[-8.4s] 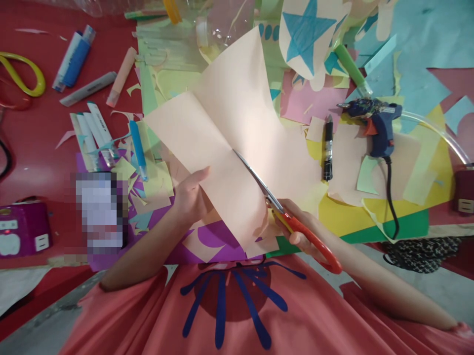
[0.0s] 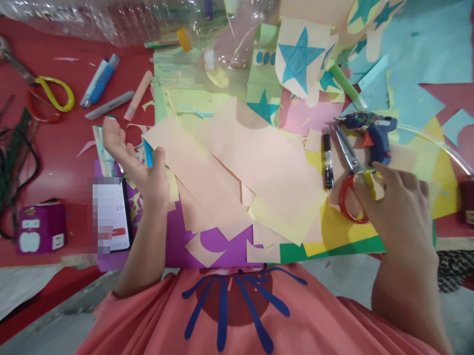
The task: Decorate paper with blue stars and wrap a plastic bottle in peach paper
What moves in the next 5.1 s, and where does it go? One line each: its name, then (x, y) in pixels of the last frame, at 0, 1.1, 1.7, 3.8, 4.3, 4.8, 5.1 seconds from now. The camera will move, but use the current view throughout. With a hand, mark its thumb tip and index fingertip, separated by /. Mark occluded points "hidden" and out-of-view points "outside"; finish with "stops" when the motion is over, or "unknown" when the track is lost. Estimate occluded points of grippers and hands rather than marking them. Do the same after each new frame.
long peach paper sheet: (267, 170) (245, 155) (288, 178) (287, 162) (293, 161) (292, 162) (289, 162)
clear plastic bottle with purple cap: (144, 20) (144, 20) (144, 20) (198, 153) (246, 156) (244, 154) (242, 153)
right hand: (355, 181)/(367, 163) (287, 203)/(280, 207) (323, 213)/(309, 219) (254, 190)/(242, 175) (261, 188)/(261, 153) (257, 194)/(256, 154) (250, 199)/(256, 150)

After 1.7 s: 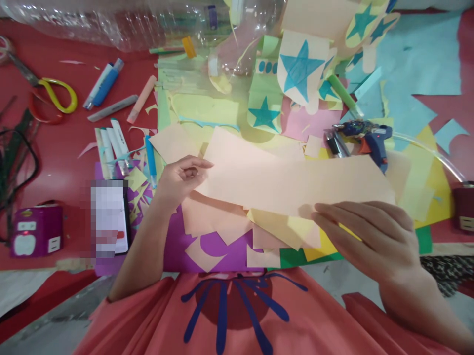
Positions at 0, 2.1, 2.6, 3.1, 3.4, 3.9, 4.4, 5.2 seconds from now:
long peach paper sheet: (289, 182) (287, 167) (294, 166) (293, 167) (290, 167) (288, 164) stops
clear plastic bottle with purple cap: (152, 26) (202, 158) (249, 160) (247, 159) (246, 158) (244, 145) stops
left hand: (208, 174)/(211, 168) (206, 164)/(197, 138) (211, 155)/(214, 143) (230, 171)/(231, 153) (227, 170)/(235, 149) (226, 178)/(228, 151) stops
right hand: (324, 218)/(310, 224) (255, 194)/(243, 179) (262, 193)/(263, 158) (258, 198)/(258, 159) (251, 203)/(258, 155) (254, 183)/(253, 149) (253, 189)/(254, 149) (250, 194)/(251, 153)

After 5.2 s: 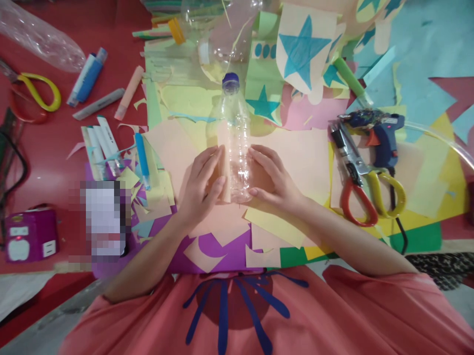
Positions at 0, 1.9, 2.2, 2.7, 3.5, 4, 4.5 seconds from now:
long peach paper sheet: (285, 161) (233, 172) (231, 171) (231, 174) (228, 175) (225, 174) (223, 176)
clear plastic bottle with purple cap: (234, 145) (230, 153) (229, 154) (230, 155) (227, 155) (224, 154) (223, 156)
left hand: (222, 180)/(225, 147) (218, 177)/(224, 153) (220, 172)/(236, 160) (222, 174)/(230, 156) (217, 171)/(229, 157) (216, 172)/(230, 158) (217, 174)/(230, 171)
right hand: (248, 194)/(247, 150) (254, 214)/(248, 176) (252, 214)/(247, 173) (250, 209)/(240, 181) (245, 208)/(243, 160) (245, 206)/(238, 163) (242, 205)/(237, 169)

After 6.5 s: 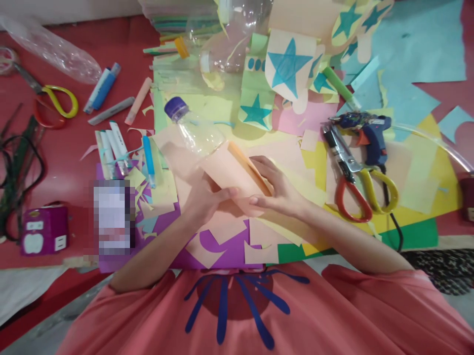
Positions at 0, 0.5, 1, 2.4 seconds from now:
long peach paper sheet: (236, 176) (260, 177) hidden (255, 149)
clear plastic bottle with purple cap: (218, 158) (240, 184) hidden (258, 169)
right hand: (245, 205)/(233, 161) (277, 189)/(250, 163) (256, 162)/(259, 117) (255, 168)/(248, 151)

